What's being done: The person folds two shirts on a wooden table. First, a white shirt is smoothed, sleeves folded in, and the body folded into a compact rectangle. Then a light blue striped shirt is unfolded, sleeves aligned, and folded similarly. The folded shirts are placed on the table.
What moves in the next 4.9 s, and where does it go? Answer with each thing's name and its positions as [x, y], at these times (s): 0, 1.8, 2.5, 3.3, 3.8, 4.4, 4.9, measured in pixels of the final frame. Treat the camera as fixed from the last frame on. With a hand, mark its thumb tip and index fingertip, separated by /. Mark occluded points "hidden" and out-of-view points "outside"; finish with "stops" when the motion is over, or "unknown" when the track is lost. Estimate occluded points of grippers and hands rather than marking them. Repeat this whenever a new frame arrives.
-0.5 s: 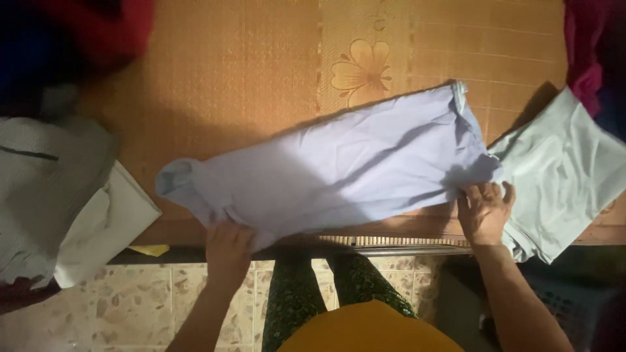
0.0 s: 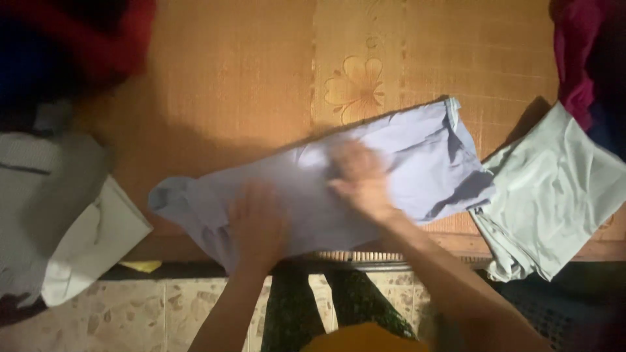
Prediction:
light blue striped shirt: [328, 186] [317, 117] [307, 108] [313, 121] [312, 115] [312, 118] [317, 116]
left hand: [282, 208]/[271, 187] [249, 102]/[241, 69] [245, 101]/[230, 67] [247, 102]/[231, 71] [247, 104]/[230, 73] [244, 102]/[227, 78] [268, 138]/[254, 108]
right hand: [329, 182]/[335, 148] [302, 108]/[298, 75] [329, 122]/[333, 89] [474, 83]/[471, 84] [502, 73]/[499, 69] [434, 100]/[443, 83] [314, 136]/[315, 105]

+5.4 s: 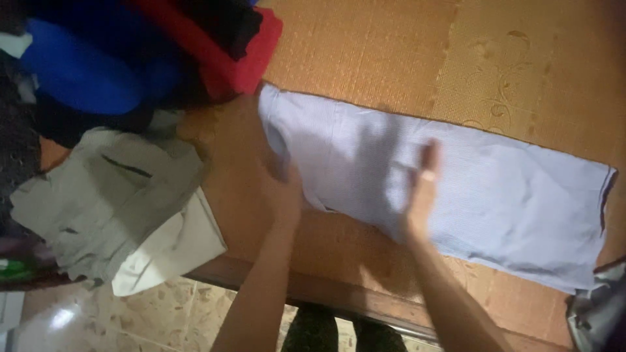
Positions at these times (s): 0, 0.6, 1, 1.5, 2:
light blue striped shirt: [425, 186] [446, 186] [476, 191] [486, 195] [484, 191]
left hand: [296, 157]/[262, 152] [357, 165]/[350, 136] [380, 171]/[384, 143] [410, 203]/[408, 172] [372, 179]/[351, 150]
right hand: [425, 165]/[436, 143] [408, 140]/[384, 125] [432, 168]/[430, 160] [449, 152]/[482, 132] [423, 160]/[449, 135]

